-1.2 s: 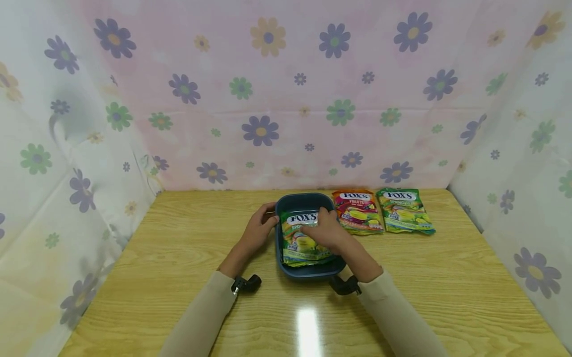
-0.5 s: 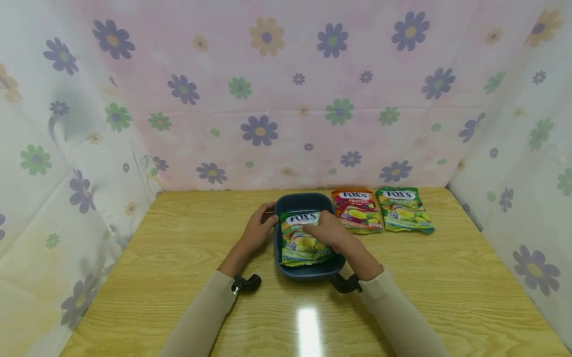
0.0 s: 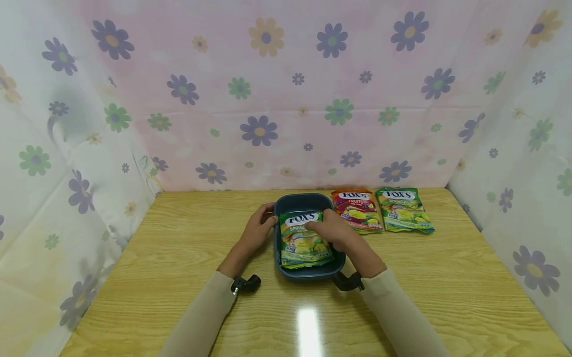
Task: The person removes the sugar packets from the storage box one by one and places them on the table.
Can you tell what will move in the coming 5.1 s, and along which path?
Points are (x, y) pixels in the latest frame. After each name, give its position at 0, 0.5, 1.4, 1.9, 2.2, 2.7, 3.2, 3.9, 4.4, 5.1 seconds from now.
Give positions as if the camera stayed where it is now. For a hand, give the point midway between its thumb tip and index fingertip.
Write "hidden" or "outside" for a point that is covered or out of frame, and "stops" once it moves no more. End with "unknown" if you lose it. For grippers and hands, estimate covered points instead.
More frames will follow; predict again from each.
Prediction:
green Fox's candy packet: (305, 239) (305, 238) (304, 236) (305, 231) (305, 229) (317, 232) (339, 239) (369, 251) (377, 257) (370, 265)
right hand: (310, 218) (310, 216) (302, 223) (303, 219) (305, 215) (319, 214) (339, 215) (367, 226) (376, 234) (361, 245)

